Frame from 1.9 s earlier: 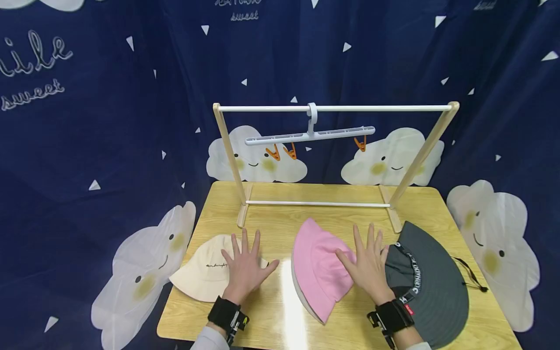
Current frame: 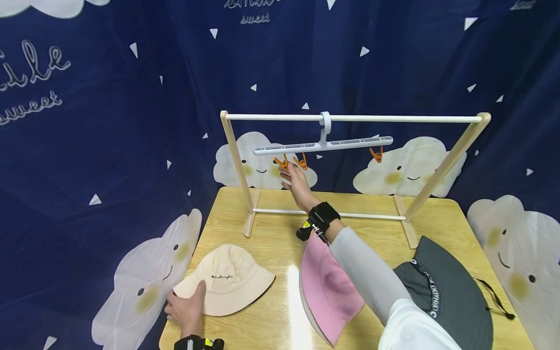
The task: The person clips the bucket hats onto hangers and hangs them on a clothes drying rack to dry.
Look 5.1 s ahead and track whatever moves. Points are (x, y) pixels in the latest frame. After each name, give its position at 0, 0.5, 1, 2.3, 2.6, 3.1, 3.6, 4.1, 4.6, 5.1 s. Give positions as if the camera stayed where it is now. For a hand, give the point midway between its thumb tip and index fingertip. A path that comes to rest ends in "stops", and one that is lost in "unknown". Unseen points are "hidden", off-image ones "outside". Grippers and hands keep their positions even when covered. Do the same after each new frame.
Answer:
cream bucket hat: (227, 280) (227, 279) (228, 280) (228, 260) (229, 249) (230, 232) (245, 215) (261, 206) (274, 204) (279, 209)
left hand: (190, 288) (195, 292) (194, 288) (200, 254) (206, 245) (217, 233) (235, 216) (253, 202) (266, 194) (271, 190)
right hand: (289, 164) (281, 155) (277, 152) (270, 159) (270, 160) (273, 162) unknown

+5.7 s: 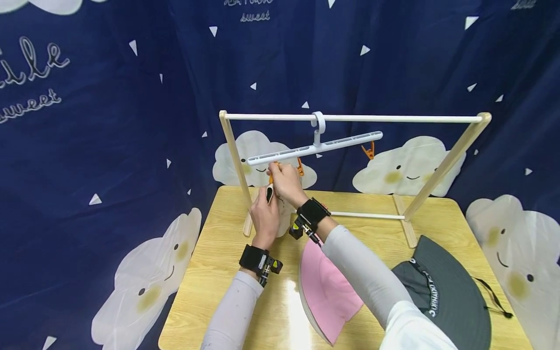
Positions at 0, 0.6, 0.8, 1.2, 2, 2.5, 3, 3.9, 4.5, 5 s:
cream bucket hat: (282, 212) (280, 210) (278, 211) (278, 215) (271, 193) (285, 186) (294, 184) (286, 210) stops
left hand: (276, 188) (272, 185) (270, 185) (270, 187) (264, 180) (263, 176) (262, 174) (303, 175) (298, 155) (304, 160)
right hand: (272, 169) (275, 170) (274, 170) (271, 172) (273, 174) (315, 192) (332, 218) (330, 245) (328, 242) (328, 235)

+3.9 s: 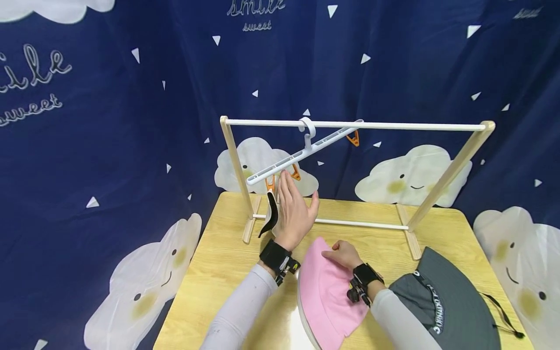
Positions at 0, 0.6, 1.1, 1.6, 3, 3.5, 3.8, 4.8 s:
pink bucket hat: (329, 293) (329, 295) (325, 289) (330, 285) (343, 265) (338, 261) (330, 259) (320, 239)
white hanger with orange clips: (307, 152) (307, 152) (311, 152) (315, 153) (324, 157) (329, 157) (330, 158) (336, 153)
left hand: (303, 181) (298, 162) (304, 166) (306, 171) (311, 173) (315, 176) stops
right hand: (331, 253) (328, 251) (328, 244) (325, 234) (322, 200) (321, 193) stops

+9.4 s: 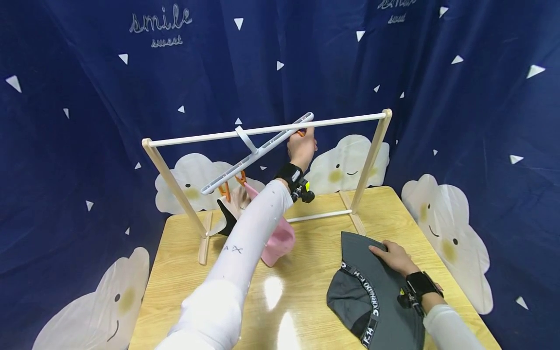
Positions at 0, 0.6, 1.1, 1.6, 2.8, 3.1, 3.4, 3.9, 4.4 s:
dark gray bucket hat: (377, 294) (365, 291) (338, 269) (325, 256) (303, 252) (294, 252) (299, 249) (286, 250) (294, 241)
white hanger with orange clips: (256, 155) (254, 158) (250, 160) (249, 160) stops
left hand: (317, 132) (323, 158) (320, 165) (317, 171) (317, 178) (316, 178) (316, 177) (312, 183) (312, 181)
right hand: (377, 249) (369, 241) (362, 221) (351, 215) (325, 211) (320, 212) (318, 211) (313, 212) (318, 203)

